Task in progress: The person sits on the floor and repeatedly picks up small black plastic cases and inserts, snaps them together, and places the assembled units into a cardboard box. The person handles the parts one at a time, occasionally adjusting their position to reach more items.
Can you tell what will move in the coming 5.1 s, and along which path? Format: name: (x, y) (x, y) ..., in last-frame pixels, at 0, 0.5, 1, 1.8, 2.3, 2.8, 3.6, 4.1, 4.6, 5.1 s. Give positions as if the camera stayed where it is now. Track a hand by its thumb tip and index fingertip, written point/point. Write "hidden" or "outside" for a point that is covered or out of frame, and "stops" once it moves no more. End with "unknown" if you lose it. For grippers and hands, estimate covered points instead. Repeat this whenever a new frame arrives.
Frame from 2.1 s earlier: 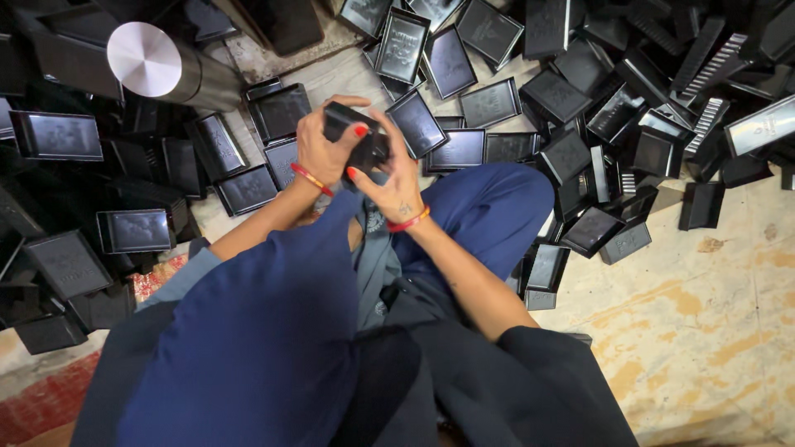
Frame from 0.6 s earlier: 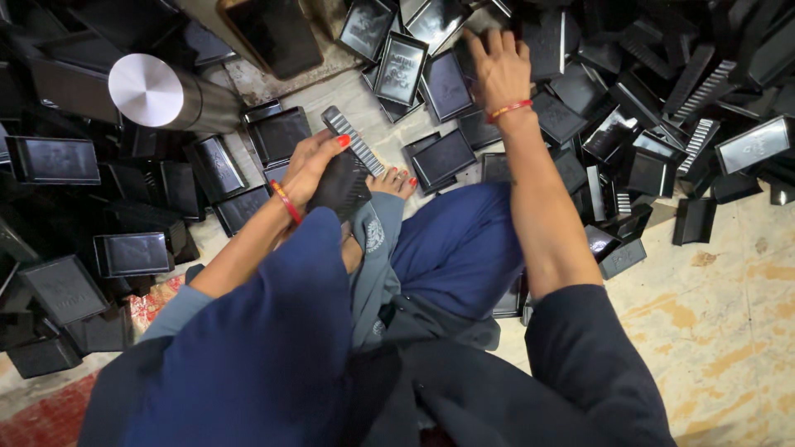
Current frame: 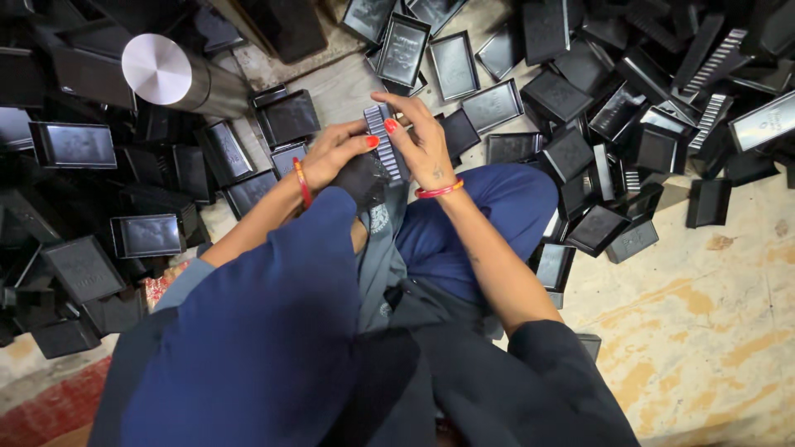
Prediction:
black plastic case: (360, 180) (358, 178) (355, 157) (359, 95) hidden hidden hidden hidden hidden hidden
black plastic lid: (404, 134) (407, 134) (381, 120) hidden hidden hidden hidden hidden hidden hidden
black case with ribbed insert: hidden hidden hidden hidden hidden hidden (228, 143) (303, 179) (308, 183) (305, 153)
left hand: (371, 140)/(385, 126) (374, 139)/(387, 127) (359, 116)/(363, 96) (371, 128)/(326, 61) outside (140, 156)/(113, 128) (228, 145)/(225, 115) (295, 164)/(324, 159) (295, 165)/(321, 162) (293, 145)/(301, 129)
right hand: (389, 122)/(380, 92) (409, 112)/(394, 77) (388, 116)/(387, 88) (356, 161)/(356, 141) (309, 101)/(285, 78) (361, 126)/(350, 97) (332, 106)/(337, 84) (368, 102)/(389, 82) outside (320, 115)/(322, 74)

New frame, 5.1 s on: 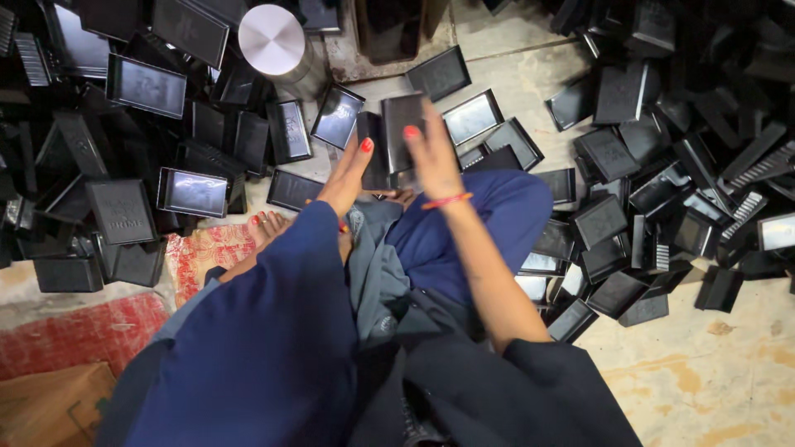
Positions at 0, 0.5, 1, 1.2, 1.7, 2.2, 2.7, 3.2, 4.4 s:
black case with ribbed insert: (370, 149) (373, 150) (395, 174) (387, 167) (304, 175) (332, 192) (315, 194) (313, 193) (365, 199)
black plastic lid: (402, 130) (400, 150) hidden hidden hidden hidden hidden hidden hidden
black plastic tray: hidden hidden hidden hidden (349, 172) (355, 171) (336, 156) (334, 150) (377, 156)
left hand: (365, 139)/(370, 125) (370, 144)/(357, 123) (390, 189)/(390, 155) (378, 176)/(371, 148) (293, 133)/(316, 147) (348, 157)/(346, 146) (322, 129)/(355, 134) (324, 116)/(354, 126) (381, 163)/(386, 150)
right hand: (404, 118)/(415, 80) (405, 126)/(401, 96) (398, 134)/(419, 142) (397, 109)/(405, 121) (349, 193)/(352, 158) (366, 151)/(368, 129) (540, 145)/(544, 135) (555, 196)/(550, 179) (435, 118)/(415, 100)

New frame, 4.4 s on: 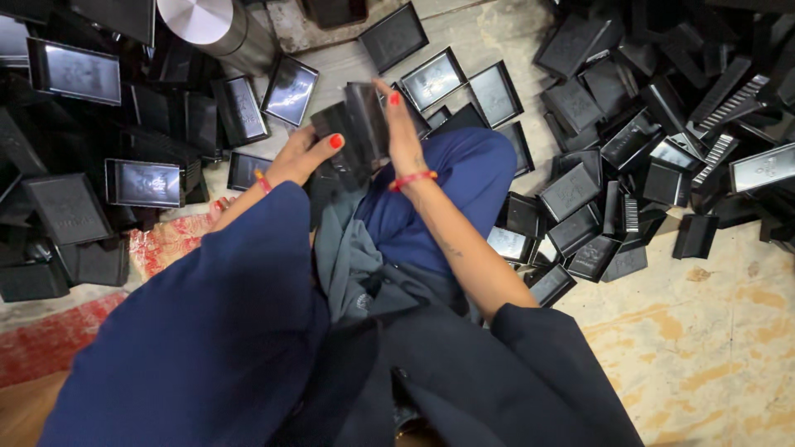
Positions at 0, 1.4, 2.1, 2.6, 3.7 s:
black case with ribbed insert: (328, 180) (313, 166) (305, 150) (278, 151) (267, 159)
black plastic lid: (366, 120) (334, 136) hidden hidden hidden
left hand: (339, 141)/(346, 128) (271, 95)/(310, 96) (281, 105)/(300, 117) (241, 111)/(266, 119) (216, 95)/(250, 102)
right hand: (387, 88)/(367, 71) (320, 136)/(352, 115) (299, 180)/(315, 113) (295, 53)/outside (289, 62)/outside

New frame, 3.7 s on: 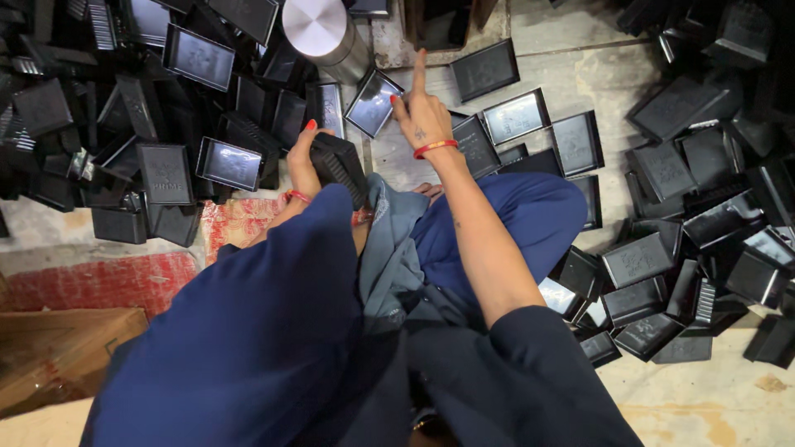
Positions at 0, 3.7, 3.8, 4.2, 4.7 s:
embossed black case half: (475, 147) (475, 147) (475, 147) (445, 168) (413, 192)
right hand: (379, 83)/(427, 8) (526, 295)/(507, 277) (516, 84)/(506, 73) (423, 142)/(413, 96) (396, 138)/(391, 127)

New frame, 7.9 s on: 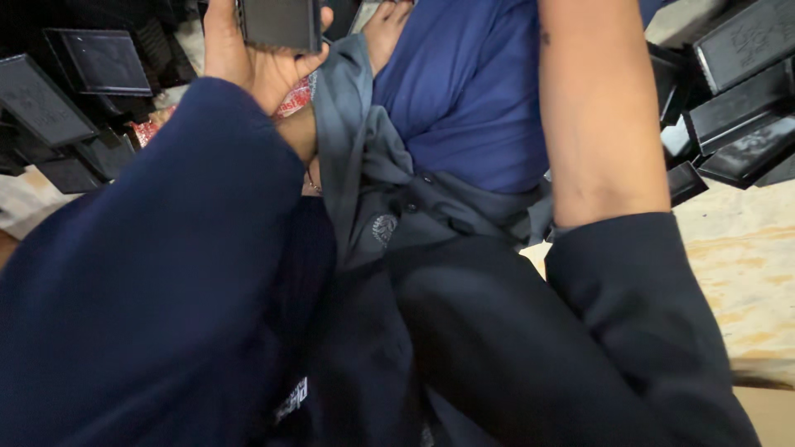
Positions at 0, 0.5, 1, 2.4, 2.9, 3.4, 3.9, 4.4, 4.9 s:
embossed black case half: (280, 22) (312, 2) outside outside outside outside outside outside outside

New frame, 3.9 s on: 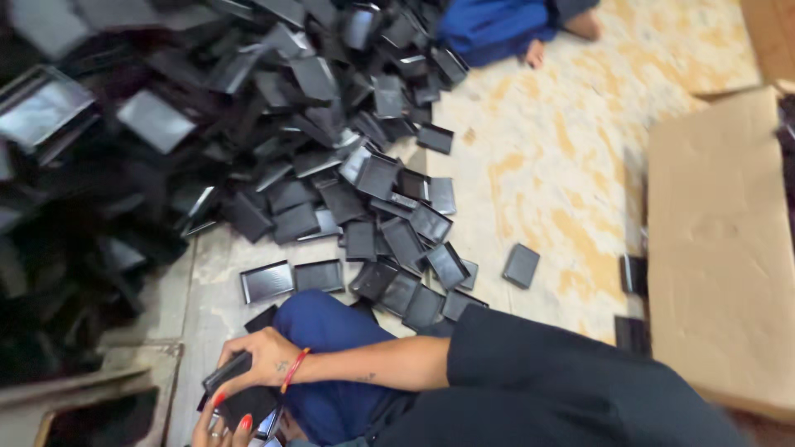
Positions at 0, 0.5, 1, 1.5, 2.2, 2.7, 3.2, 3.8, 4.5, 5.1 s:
embossed black case half: (246, 405) (232, 391) (239, 414) outside outside outside outside outside (257, 445) outside
black plastic tray: hidden hidden (220, 383) (217, 396) outside outside outside outside hidden hidden
left hand: (246, 395)/(210, 376) (264, 398)/(233, 383) (218, 411)/(225, 403) outside outside outside outside outside/(213, 439) (262, 429)/(241, 405) (266, 442)/(253, 427)
right hand: (222, 397)/(229, 377) (234, 390)/(228, 369) (245, 417)/(234, 393) (216, 400)/(176, 393) (202, 412)/(180, 405) outside (285, 216)/(276, 197) (269, 249)/(259, 220) (240, 425)/(204, 398) (236, 437)/(211, 427)

